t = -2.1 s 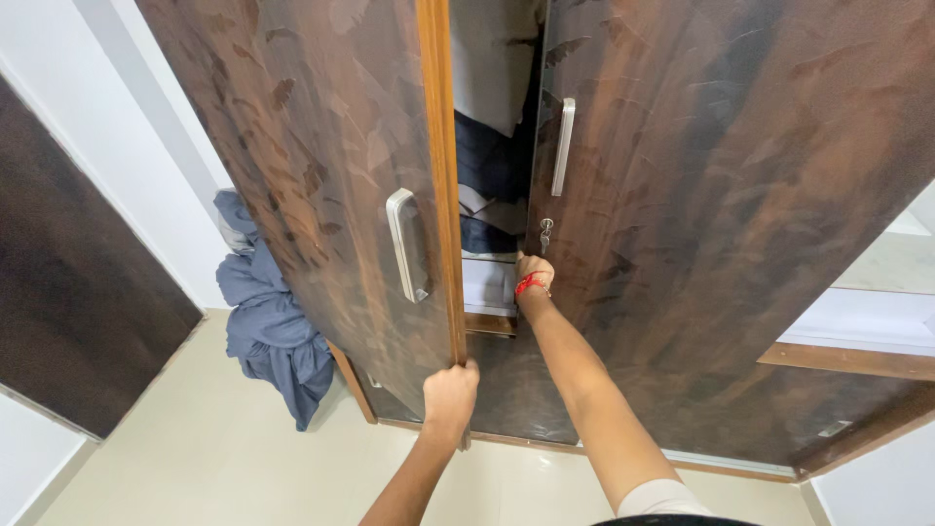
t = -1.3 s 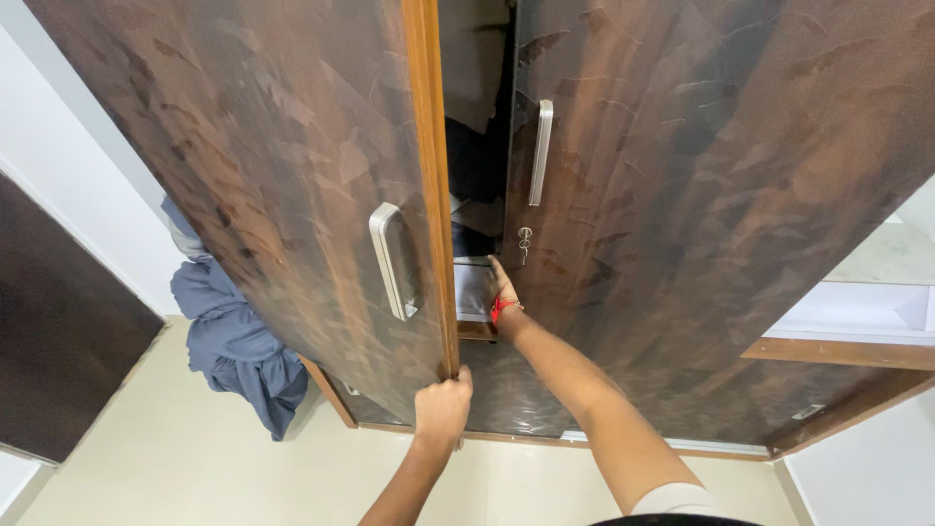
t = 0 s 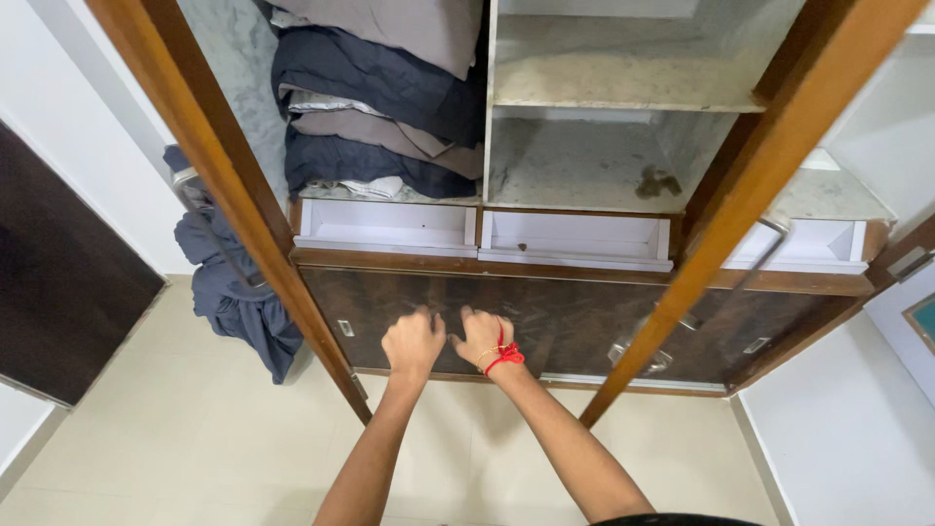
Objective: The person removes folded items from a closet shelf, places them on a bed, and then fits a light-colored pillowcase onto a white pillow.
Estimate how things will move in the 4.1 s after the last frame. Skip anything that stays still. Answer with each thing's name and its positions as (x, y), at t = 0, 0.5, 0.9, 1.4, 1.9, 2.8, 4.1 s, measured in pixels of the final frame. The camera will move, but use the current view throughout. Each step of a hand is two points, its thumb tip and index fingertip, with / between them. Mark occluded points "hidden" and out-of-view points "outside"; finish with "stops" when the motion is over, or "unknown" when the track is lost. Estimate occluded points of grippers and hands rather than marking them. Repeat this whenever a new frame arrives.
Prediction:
brown wooden closet door with handle: (219, 190) (123, 208) (103, 211) (118, 252) stops
brown wooden closet door with lock: (760, 205) (760, 297) stops
pillow bundle topped with light gray pillowcase: (387, 22) (387, 22) (387, 22) (387, 22) (387, 22) (386, 53) (368, 188)
left hand: (438, 316)/(425, 323) (381, 306)/(374, 312) (325, 290)/(314, 299) (336, 236)/(323, 238) (348, 128)/(328, 117) (355, 70)/(357, 78) (326, 211)/(338, 212)
right hand: (453, 340)/(467, 319) (430, 324)/(440, 306) (407, 284)/(417, 269) (406, 221)/(425, 204) (405, 99)/(423, 60) (411, 96)/(409, 70) (449, 159)/(452, 171)

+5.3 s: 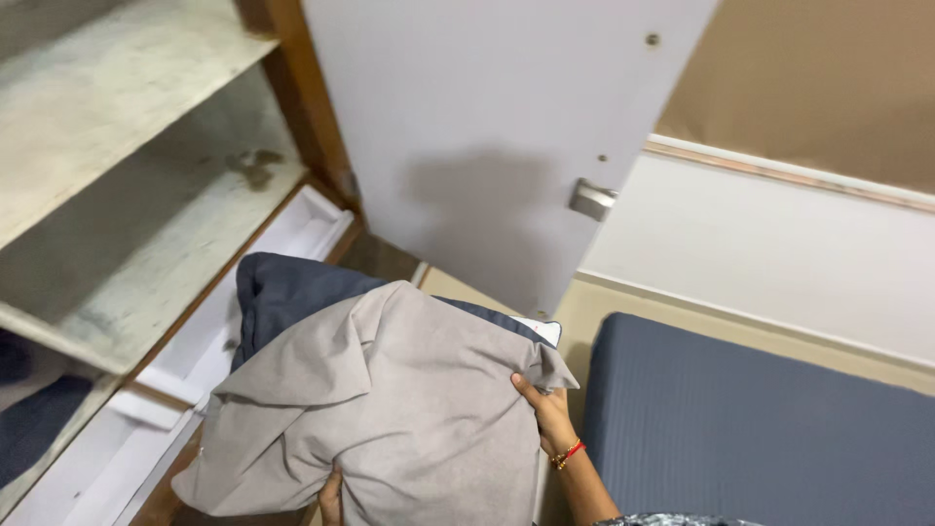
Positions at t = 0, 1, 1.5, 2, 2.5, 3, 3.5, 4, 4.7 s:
pillow bundle topped with light gray pillowcase: (387, 402) (724, 492) (789, 488) (807, 486) hidden hidden hidden hidden hidden
left hand: (366, 438)/(381, 433) (638, 450)/(636, 455) (664, 430)/(639, 422) (556, 371)/(552, 378) (308, 436)/(332, 423) outside outside outside outside
right hand: (514, 378)/(538, 347) outside outside (662, 407)/(662, 399) (410, 401)/(406, 393) (183, 506)/(183, 486) outside outside outside

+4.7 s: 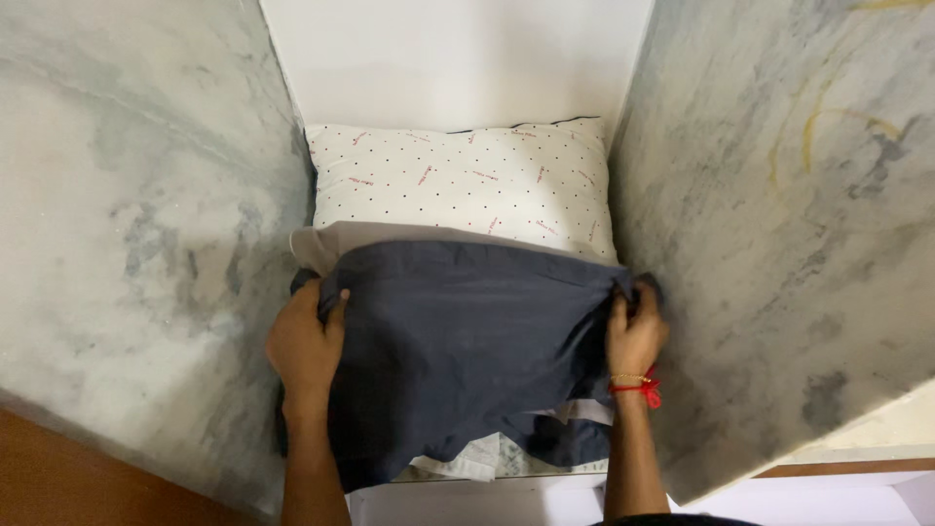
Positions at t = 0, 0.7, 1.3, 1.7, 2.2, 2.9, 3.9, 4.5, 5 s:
pillow bundle topped with striped navy pillowcase: (467, 307) (459, 275) (460, 349) (457, 316) (474, 331) (470, 447) outside outside hidden
left hand: (345, 291)/(318, 281) (357, 230)/(315, 214) (302, 333)/(266, 324) (330, 236)/(268, 221) (339, 276)/(278, 245) (325, 426)/(285, 433) outside outside unknown
right hand: (619, 292)/(632, 284) (581, 227)/(610, 220) (623, 338)/(653, 331) (620, 227)/(645, 215) (616, 271)/(647, 259) (631, 391)/(627, 371) outside unknown

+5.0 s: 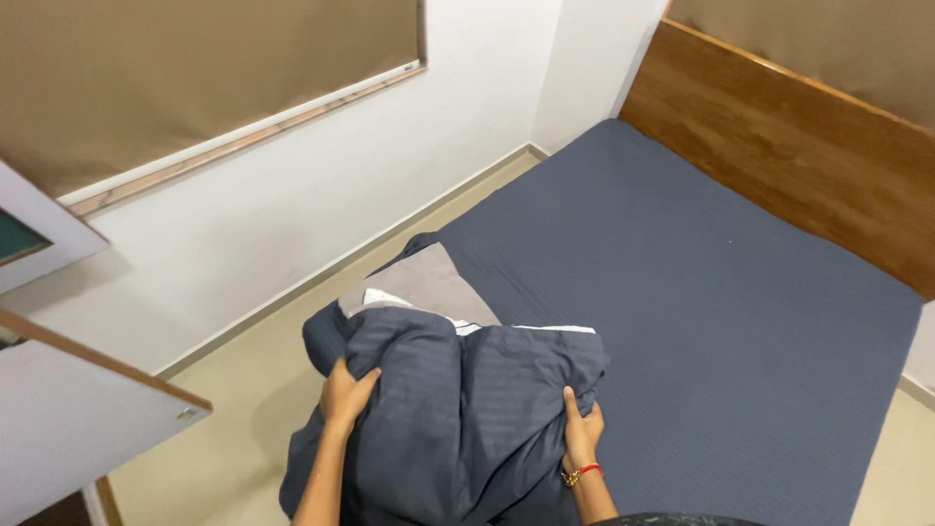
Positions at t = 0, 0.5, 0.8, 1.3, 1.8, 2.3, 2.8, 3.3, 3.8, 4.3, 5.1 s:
pillow bundle topped with striped navy pillowcase: (460, 409) (498, 295) (510, 299) (510, 299) (510, 299) hidden hidden hidden hidden hidden hidden
left hand: (378, 371)/(348, 359) (458, 261)/(426, 232) (435, 326)/(404, 312) (227, 434)/(270, 406) outside outside unknown
right hand: (569, 386)/(571, 387) (598, 319)/(624, 327) (531, 341)/(544, 339) (380, 343)/(352, 350) outside outside unknown

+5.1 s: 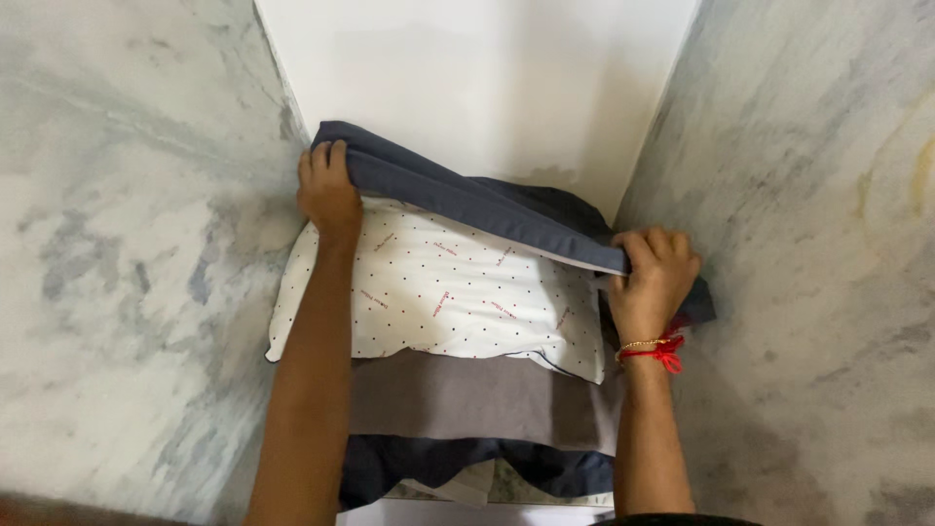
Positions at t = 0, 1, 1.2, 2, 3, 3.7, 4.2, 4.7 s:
pillow bundle topped with navy logo pillowcase: (467, 256) (441, 267) (451, 260) (456, 259) (485, 466) outside outside hidden
left hand: (341, 174)/(341, 145) (325, 353)/(306, 310) (351, 328)/(363, 265) (373, 274)/(370, 269) (328, 516)/(329, 520) outside outside outside
right hand: (621, 263)/(616, 244) (552, 374)/(578, 308) (556, 353)/(570, 300) (555, 303)/(549, 290) outside outside unknown

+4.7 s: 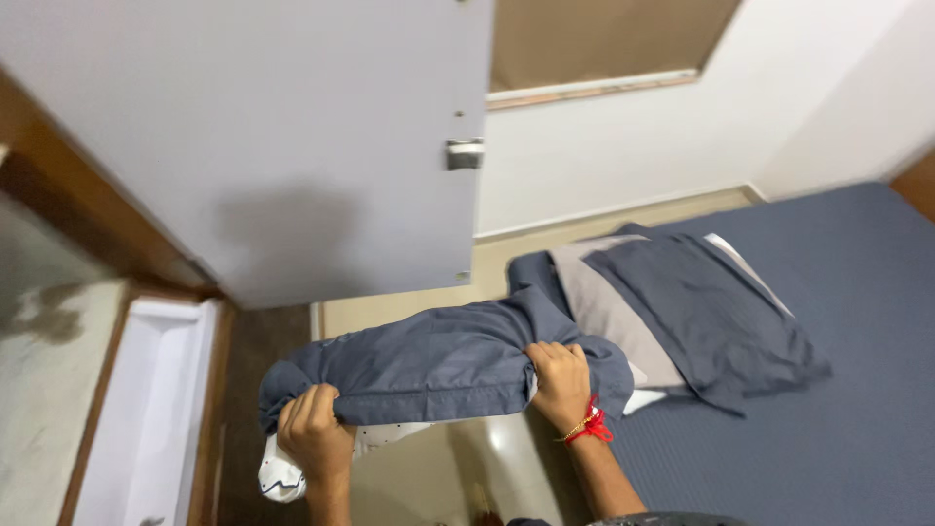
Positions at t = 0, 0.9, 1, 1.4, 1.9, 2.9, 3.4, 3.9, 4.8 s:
pillow bundle topped with navy logo pillowcase: (438, 373) outside outside outside outside hidden hidden hidden hidden
left hand: (341, 396)/(336, 397) (934, 349)/outside outside (932, 373)/outside (746, 261)/(763, 283) (223, 497)/(236, 472) outside outside outside
right hand: (541, 368)/(528, 354) outside outside (863, 451)/(925, 473) (788, 328)/(791, 321) (316, 373)/(308, 363) outside outside outside

